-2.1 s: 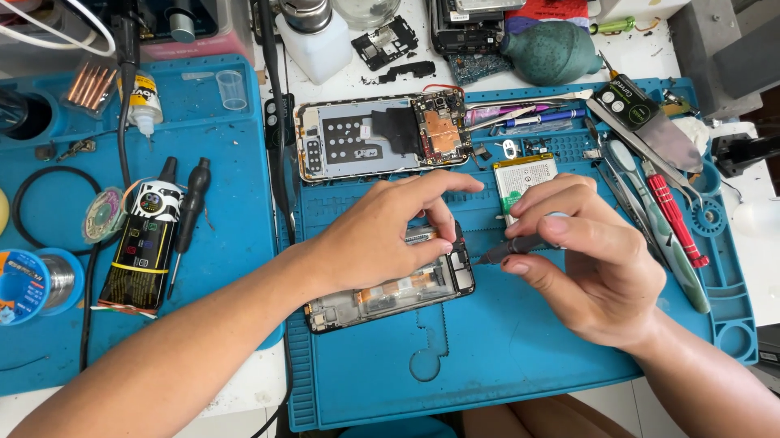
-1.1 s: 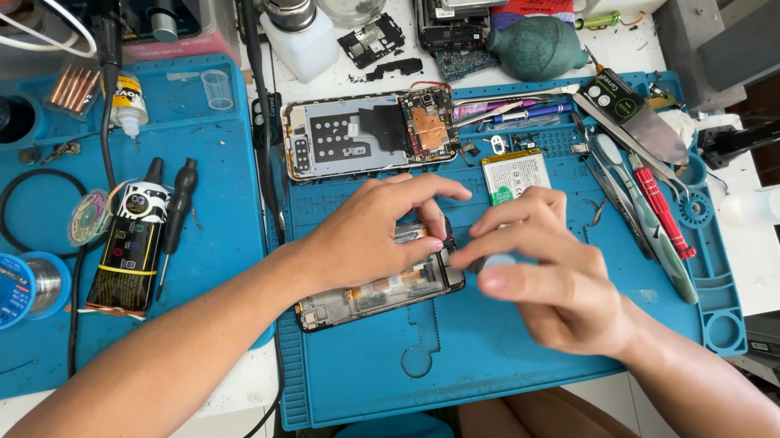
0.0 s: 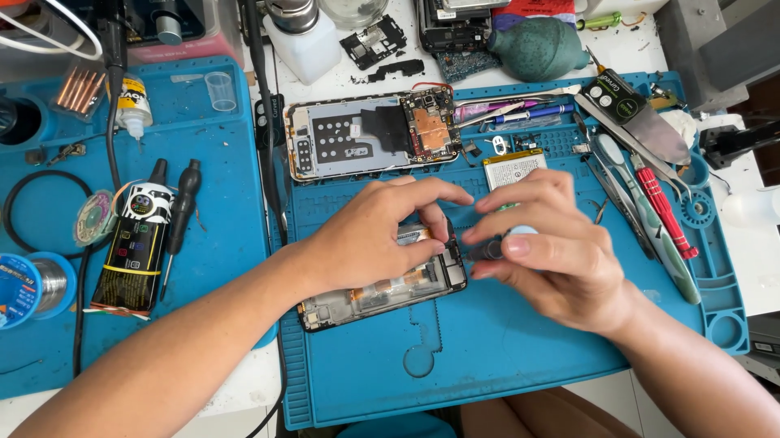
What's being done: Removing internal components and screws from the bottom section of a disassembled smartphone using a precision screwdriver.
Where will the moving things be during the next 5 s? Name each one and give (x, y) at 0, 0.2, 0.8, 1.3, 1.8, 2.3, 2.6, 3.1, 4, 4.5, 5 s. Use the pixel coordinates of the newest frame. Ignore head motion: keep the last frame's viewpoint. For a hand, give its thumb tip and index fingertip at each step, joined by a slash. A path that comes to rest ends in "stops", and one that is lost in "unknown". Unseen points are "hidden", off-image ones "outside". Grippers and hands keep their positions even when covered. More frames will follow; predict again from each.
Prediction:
grey precision screwdriver: (497, 247) (499, 240) (506, 237) (508, 243) (515, 240) (511, 238) (501, 251) (495, 261) (499, 253) (501, 246) (499, 245)
left hand: (442, 249)/(473, 206) (443, 247)/(474, 205) (441, 249)/(474, 209) (440, 252)/(474, 211) (442, 255)/(473, 215) (441, 254)/(473, 216) (441, 254)/(471, 217) (442, 253)/(471, 217) (443, 255)/(473, 219) (449, 263)/(473, 227) (449, 262)/(473, 229)
right hand: (478, 269)/(511, 246) (542, 226)/(519, 226) (508, 257)/(530, 220) (497, 266)/(531, 220) (501, 264)/(541, 207) (498, 261)/(538, 208) (487, 275)/(525, 232) (487, 282)/(517, 263) (493, 270)/(518, 250) (492, 265)/(525, 227) (490, 266)/(520, 228)

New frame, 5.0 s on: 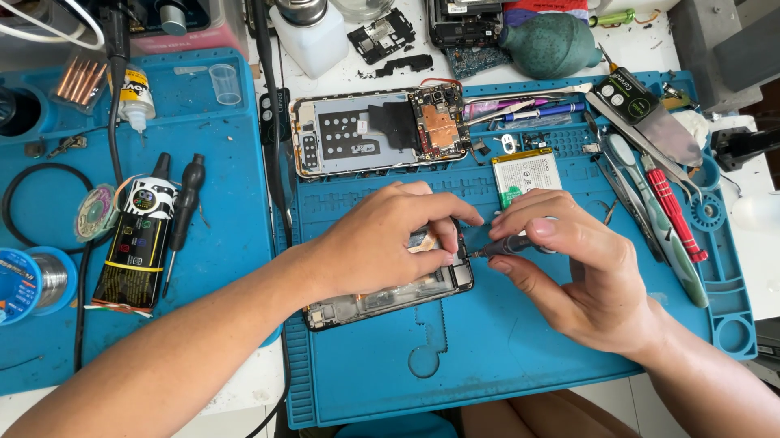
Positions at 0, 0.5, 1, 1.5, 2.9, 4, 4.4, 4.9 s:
grey precision screwdriver: (509, 245) (520, 247) (519, 240) (523, 242) (539, 198) (533, 200) (522, 192) (510, 212)
left hand: (455, 260)/(480, 227) (455, 262)/(480, 228) (458, 265)/(483, 229) (449, 256)/(483, 227) (356, 144)/(391, 80) (346, 139)/(396, 85) (456, 287)/(466, 248) (453, 294)/(455, 271)
right hand: (499, 265)/(534, 228) (505, 269)/(555, 229) (498, 263)/(553, 221) (506, 264)/(574, 220) (551, 196)/(562, 112) (546, 198)/(555, 116) (521, 213)/(552, 128) (502, 239)/(528, 157)

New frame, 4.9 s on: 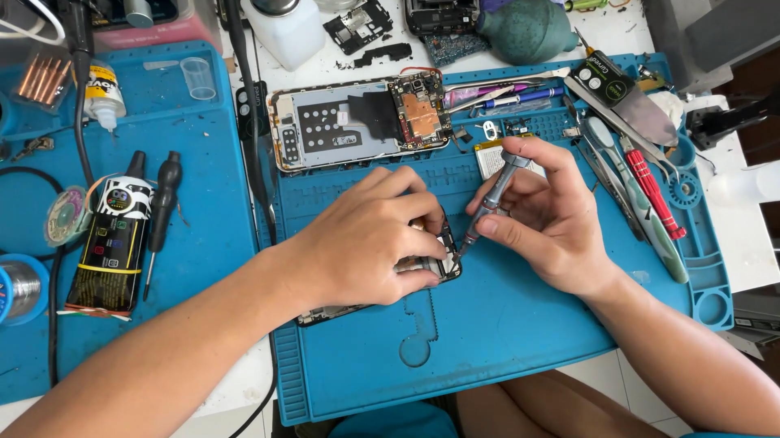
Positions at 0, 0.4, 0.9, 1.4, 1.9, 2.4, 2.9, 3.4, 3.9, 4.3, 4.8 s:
grey precision screwdriver: (491, 202) (498, 215) (489, 269) (490, 280) (486, 272) (483, 285) (483, 277) (484, 294) (478, 276) (493, 271) (512, 261)
right hand: (485, 229)/(507, 146) (486, 243)/(524, 169) (466, 293)/(512, 268) (494, 311)/(510, 291) (506, 274)/(505, 275) (513, 284)/(501, 304) (490, 285)/(506, 293) (482, 319)/(497, 316) (501, 279)/(490, 275) (486, 299)/(524, 261) (500, 284)/(554, 244)

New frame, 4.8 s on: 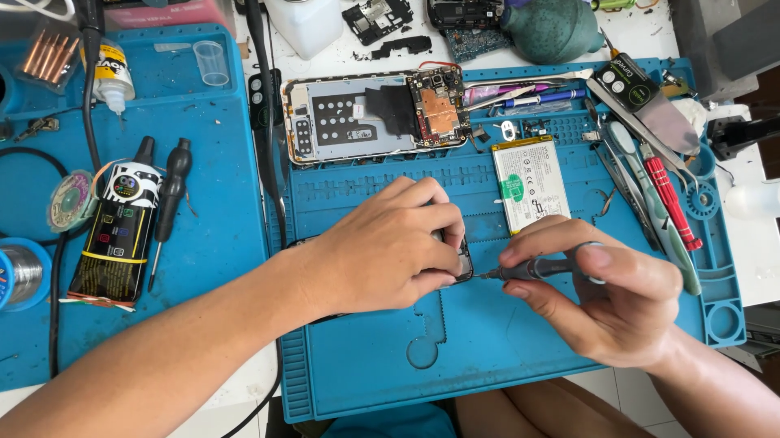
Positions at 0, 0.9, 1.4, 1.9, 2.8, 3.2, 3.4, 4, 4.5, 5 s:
grey precision screwdriver: (536, 269) (528, 278) (518, 281) (516, 288) (523, 288) (538, 274) (541, 271) (548, 222) (544, 205) (548, 208)
left hand: (455, 284)/(454, 280) (456, 283)/(456, 282) (455, 280)/(456, 279) (454, 280)/(455, 280) (454, 281)/(449, 282) (457, 286)/(456, 278) (457, 288)/(458, 277) (456, 250)/(452, 253) (450, 242)/(445, 248) (447, 250)/(438, 260)
right hand: (518, 291)/(588, 255) (499, 297)/(566, 282) (557, 265)/(551, 293) (531, 284)/(535, 309) (538, 302)/(558, 298) (520, 296)/(604, 260) (517, 293)/(605, 258) (523, 248)/(609, 193) (520, 233)/(601, 164) (519, 231)/(604, 175)

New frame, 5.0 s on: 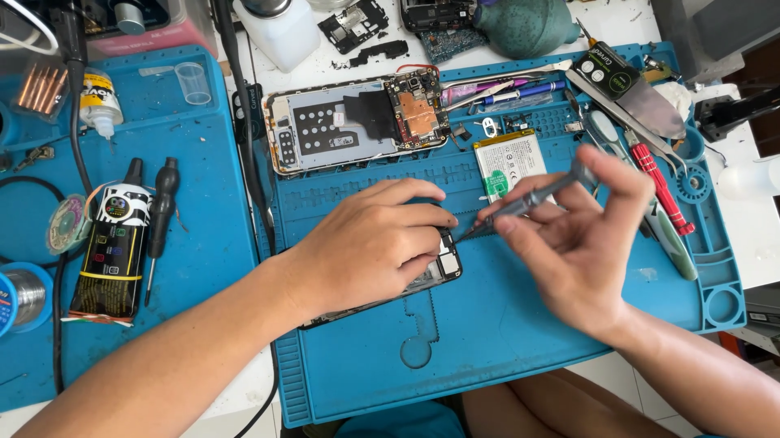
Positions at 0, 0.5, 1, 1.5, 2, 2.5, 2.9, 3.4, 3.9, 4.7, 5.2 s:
grey precision screwdriver: (528, 202) (517, 188) (517, 189) (534, 187) (509, 209) (522, 224) (522, 212) (530, 204) stops
small black phone speaker module: (445, 238) (445, 238) (449, 236) (447, 226) (466, 220) (474, 240) (477, 231) (468, 237) (469, 229) stops
left hand: (435, 249)/(427, 259) (436, 255)/(442, 247) (431, 248)/(426, 256) (417, 231)/(404, 240) (442, 239)/(428, 235) (437, 234)/(426, 230) (439, 243)/(433, 234) (436, 241)/(447, 233) (336, 133)/(346, 121) (332, 140)/(341, 129) (330, 140)/(339, 130)
right hand: (504, 226)/(578, 165) (508, 207)/(560, 142) (508, 207)/(557, 143) (535, 187)/(583, 125) (495, 234)/(482, 205) (490, 251)/(494, 232) (489, 242)/(488, 209) (498, 233)/(505, 216) (500, 226)/(507, 208) stops

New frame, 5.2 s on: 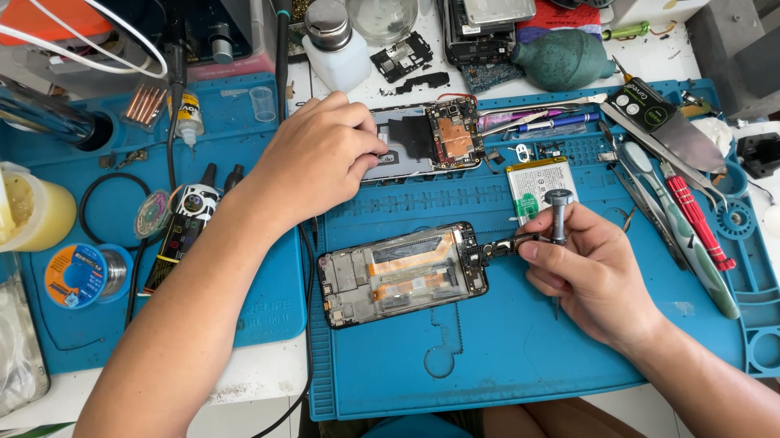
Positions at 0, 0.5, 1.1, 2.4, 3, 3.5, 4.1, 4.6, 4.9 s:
small black phone speaker module: (500, 248) (499, 248) (498, 247) (503, 238) (370, 125) (368, 121) (381, 117) (381, 118) (403, 114)
left hand: (374, 160)/(384, 151) (372, 159)/(386, 147) (370, 153)/(393, 144) (472, 253)/(500, 232) (360, 128)/(370, 114) (358, 122)/(366, 106) (364, 129)/(365, 111) (357, 124)/(364, 108) (383, 136)/(394, 118)
right hand: (529, 250)/(533, 231) (528, 251)/(534, 231) (528, 249)/(533, 232) (519, 248)/(523, 232) (528, 241)/(527, 231) (528, 242)/(526, 232) (527, 243)/(527, 232) (530, 241)/(528, 230) (535, 235)/(516, 226)

